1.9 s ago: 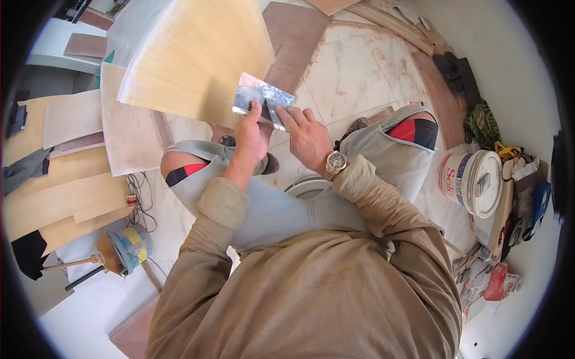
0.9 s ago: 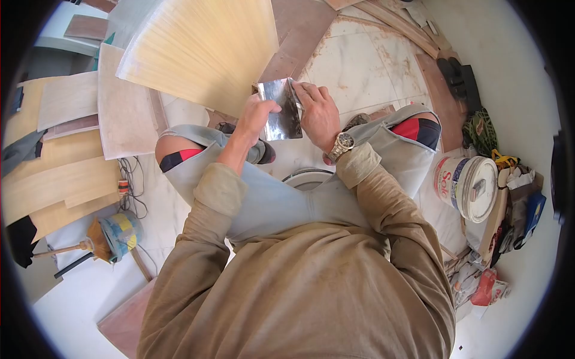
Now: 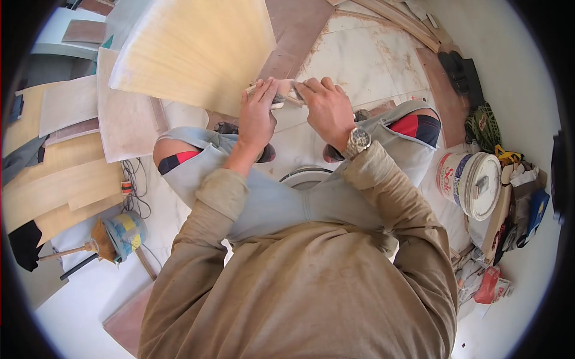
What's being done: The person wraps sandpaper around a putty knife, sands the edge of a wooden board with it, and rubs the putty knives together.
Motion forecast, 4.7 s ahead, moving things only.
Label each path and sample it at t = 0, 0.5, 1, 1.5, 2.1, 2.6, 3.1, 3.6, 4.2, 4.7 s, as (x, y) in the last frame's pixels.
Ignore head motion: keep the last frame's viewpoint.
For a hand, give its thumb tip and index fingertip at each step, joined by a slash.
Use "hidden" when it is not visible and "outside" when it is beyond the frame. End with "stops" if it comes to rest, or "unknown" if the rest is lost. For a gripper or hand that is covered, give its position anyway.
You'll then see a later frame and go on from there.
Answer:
wide shiny metal putty knife blade: (281, 92) (266, 110) (258, 121) (257, 99) (264, 100) (265, 108) (275, 115) (294, 112) (300, 108) (298, 109)
narrow dark metal putty knife blade: (297, 93) (282, 104) (286, 111) (270, 110) (271, 110) (280, 103) (307, 133) (292, 121) (301, 110) (298, 117)
left hand: (266, 107)/(275, 81) (263, 106)/(269, 93) (248, 94)/(259, 94) (257, 104)/(260, 91) (264, 112)/(272, 99) (265, 111)/(271, 96) (264, 98)/(269, 98) (291, 104)/(297, 105) (293, 95)/(301, 104) (294, 92)/(295, 99)
right hand: (315, 101)/(303, 84) (295, 116)/(280, 92) (297, 120)/(282, 101) (275, 123)/(270, 95) (275, 124)/(273, 95) (284, 117)/(280, 92) (307, 122)/(310, 124) (299, 117)/(300, 108) (300, 112)/(300, 103) (296, 117)/(300, 108)

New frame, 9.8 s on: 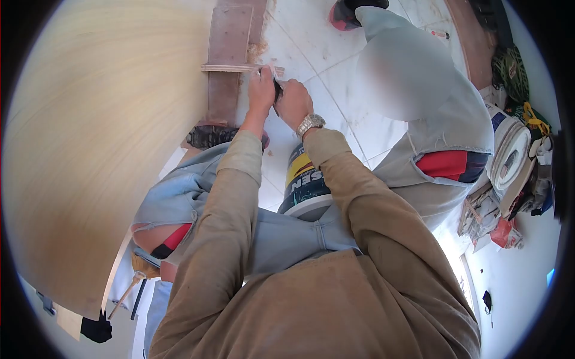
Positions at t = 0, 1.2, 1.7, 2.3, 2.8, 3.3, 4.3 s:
narrow dark metal putty knife blade: (278, 101) (277, 103) (279, 103) (278, 91) stops
right hand: (280, 94)/(282, 90) (278, 92)/(280, 89) (282, 82)/(284, 80) (279, 91)/(280, 84) stops

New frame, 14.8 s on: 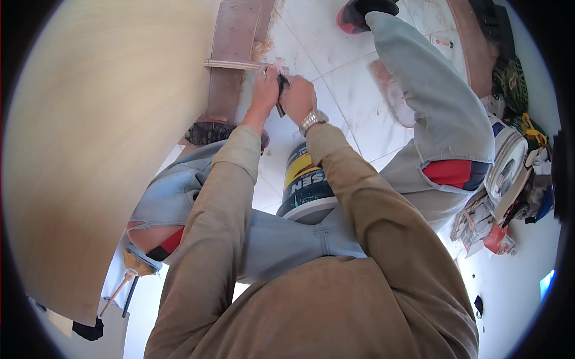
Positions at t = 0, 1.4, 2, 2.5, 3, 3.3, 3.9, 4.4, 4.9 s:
narrow dark metal putty knife blade: (280, 105) (278, 105) (281, 102) (280, 94) (280, 104) (282, 104) (280, 90) (282, 104) (277, 106)

